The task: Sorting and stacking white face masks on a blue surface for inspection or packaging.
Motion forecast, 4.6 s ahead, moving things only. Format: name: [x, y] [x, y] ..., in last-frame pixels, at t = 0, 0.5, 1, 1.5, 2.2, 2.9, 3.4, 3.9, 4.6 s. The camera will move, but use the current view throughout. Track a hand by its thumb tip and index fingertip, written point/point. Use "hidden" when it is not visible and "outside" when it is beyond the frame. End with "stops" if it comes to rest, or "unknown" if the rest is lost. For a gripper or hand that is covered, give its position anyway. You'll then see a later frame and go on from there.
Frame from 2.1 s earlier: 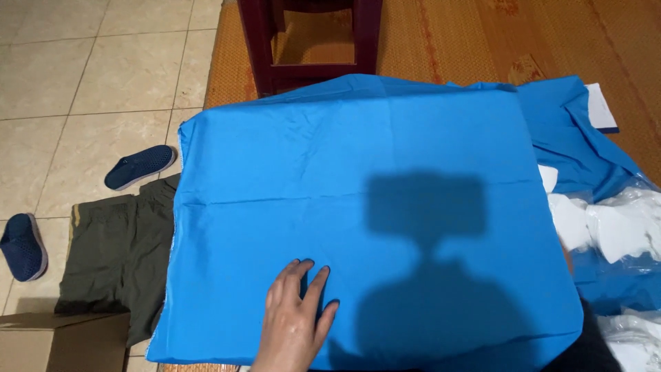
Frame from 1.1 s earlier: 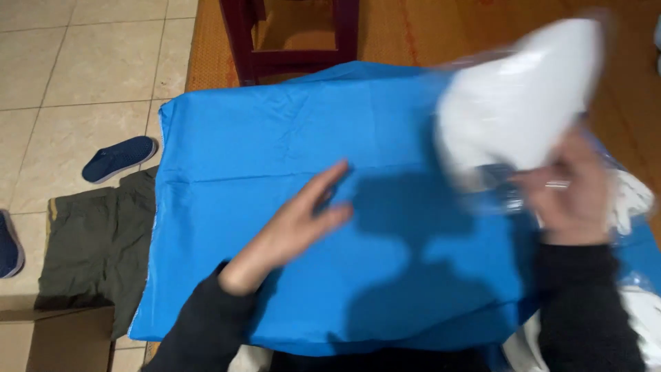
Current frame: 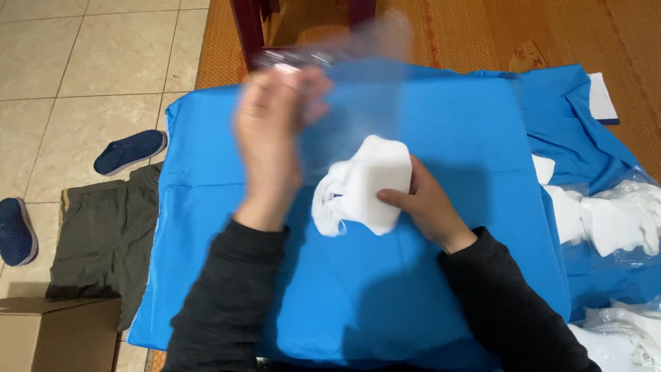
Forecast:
clear plastic bag: [349, 93] [258, 168] [240, 162] stops
bundle of white face masks: [368, 184] [480, 142] [475, 137] [476, 135] stops
white face mask: hidden hidden hidden hidden hidden [407, 148] [380, 159] [378, 166] [379, 167]
left hand: [292, 75]/[296, 74] [228, 119]/[218, 114] [305, 154]/[282, 119] [343, 182]/[341, 159] [342, 183]/[342, 164] [346, 189]/[332, 142] [331, 181]/[331, 157] [325, 180]/[331, 165] [330, 185]/[332, 170]
right hand: [375, 194]/[383, 152] [488, 131]/[495, 103] [492, 128]/[504, 105] [495, 124]/[520, 104] [514, 128]/[520, 108] [450, 151]/[450, 142] [409, 169]/[412, 137] [408, 165]/[405, 139] [440, 153]/[435, 146]

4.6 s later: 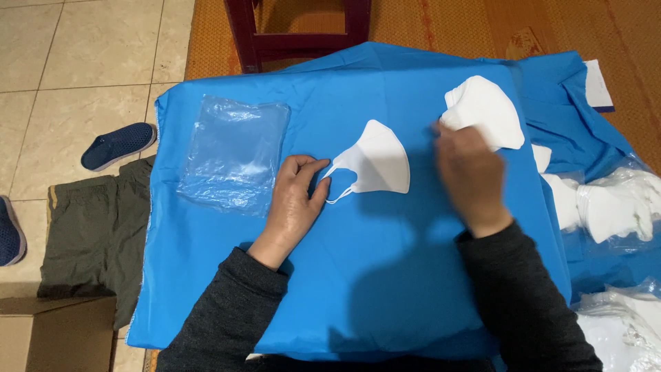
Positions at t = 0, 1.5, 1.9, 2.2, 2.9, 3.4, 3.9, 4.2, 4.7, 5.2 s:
white face mask: hidden [384, 138] [375, 158] [373, 161] [375, 164] [375, 164] [375, 164] hidden hidden hidden
white face mask: hidden hidden hidden hidden hidden hidden [450, 126] [386, 161] [380, 158] [375, 163]
left hand: [325, 179]/[327, 164] [349, 191]/[327, 135] [326, 183]/[330, 163] [320, 178]/[327, 163] [331, 179]/[325, 156] [329, 178]/[326, 159] [337, 178]/[329, 150] [361, 206]/[341, 147] [330, 180]/[329, 152] [326, 181]/[331, 162]
right hand: [437, 145]/[432, 137] [418, 159]/[425, 124] [407, 168]/[403, 135] [403, 171]/[396, 152] [499, 131]/[515, 104] [489, 140]/[518, 117] [486, 132]/[491, 128] [416, 166]/[426, 127] [413, 165]/[401, 150] [401, 177]/[395, 160]

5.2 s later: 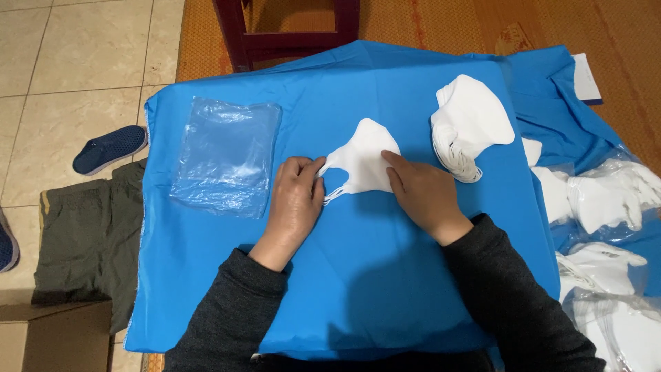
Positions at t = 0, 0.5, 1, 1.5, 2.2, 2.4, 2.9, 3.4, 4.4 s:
white face mask: hidden hidden hidden hidden [475, 112] [475, 112] [479, 109] [384, 153] [369, 160]
left hand: [318, 179]/[323, 159] [324, 178]/[322, 158] [324, 179]/[322, 157] [324, 178]/[322, 157] [325, 178]/[323, 156] [324, 178]/[322, 156] [324, 179]/[322, 156] [355, 201]/[325, 140] [321, 181]/[323, 163]
right hand: [393, 172]/[387, 156] [456, 130]/[456, 121] [484, 132]/[510, 110] [485, 133]/[516, 100] [486, 134]/[510, 102] [486, 134]/[508, 103] [509, 117]/[513, 119] [415, 163]/[421, 152] [400, 167]/[393, 147]

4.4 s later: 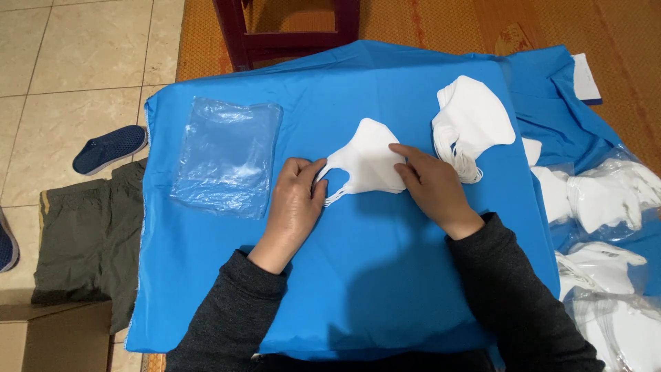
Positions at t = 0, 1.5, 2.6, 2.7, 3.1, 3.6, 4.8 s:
white face mask: hidden [477, 111] [378, 155] [378, 152] [376, 155] stops
left hand: [321, 180]/[323, 162] [327, 177]/[324, 155] [354, 201]/[335, 143] [343, 192]/[335, 149] [325, 176]/[325, 148] [325, 177]/[328, 159] [330, 175]/[322, 151]
right hand: [400, 166]/[393, 146] [485, 136]/[511, 109] [418, 166]/[417, 129] [416, 167]/[420, 121] [410, 164]/[397, 151] [401, 165]/[392, 151] [486, 134]/[512, 110]

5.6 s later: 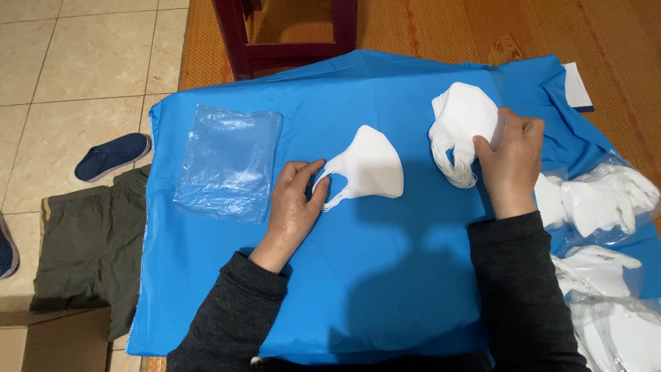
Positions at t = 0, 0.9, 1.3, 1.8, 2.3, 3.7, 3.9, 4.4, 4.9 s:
white face mask: [469, 118] [385, 145] [371, 152] [367, 165] [367, 167] [367, 167] [367, 167] [367, 167] hidden
white face mask: hidden hidden hidden hidden [464, 117] [473, 115] [476, 110] [429, 134] [374, 159]
left hand: [325, 180]/[321, 159] [348, 201]/[326, 145] [320, 178]/[319, 154] [322, 186]/[323, 166] [330, 182]/[322, 159] [326, 179]/[322, 157] [327, 180]/[321, 158] [331, 183]/[322, 145] [324, 179]/[322, 154]
right hand: [479, 141]/[505, 110] [416, 163]/[417, 143] [407, 163]/[411, 131] [397, 173]/[390, 153] [465, 134]/[464, 119] [505, 124]/[506, 124] [512, 122]/[513, 119] [459, 147]/[466, 140] [407, 172]/[408, 135]

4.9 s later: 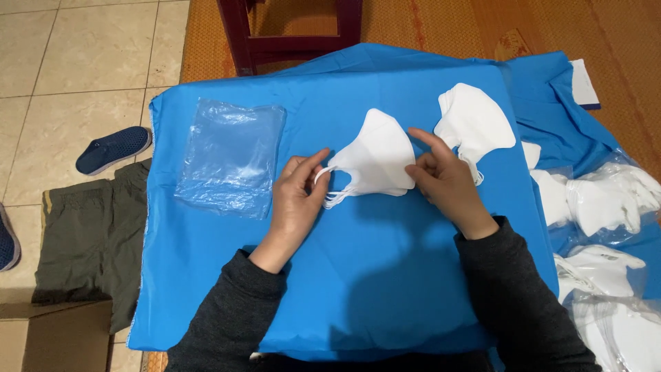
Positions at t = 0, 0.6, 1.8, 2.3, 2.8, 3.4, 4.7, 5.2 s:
white face mask: hidden hidden [476, 115] [476, 115] [479, 112] [391, 143] [374, 160] [377, 160]
left hand: [327, 175]/[326, 149] [326, 181]/[330, 164] [332, 175]/[327, 153] [332, 175]/[328, 153] [334, 175]/[328, 153] [352, 191]/[341, 148] [326, 181]/[330, 164] [333, 176]/[328, 153]
right hand: [411, 168]/[413, 130] [403, 172]/[393, 153] [485, 137]/[511, 112] [487, 138]/[508, 106] [508, 121]/[511, 120] [422, 159]/[422, 138] [404, 168]/[398, 151] [491, 133]/[521, 103]

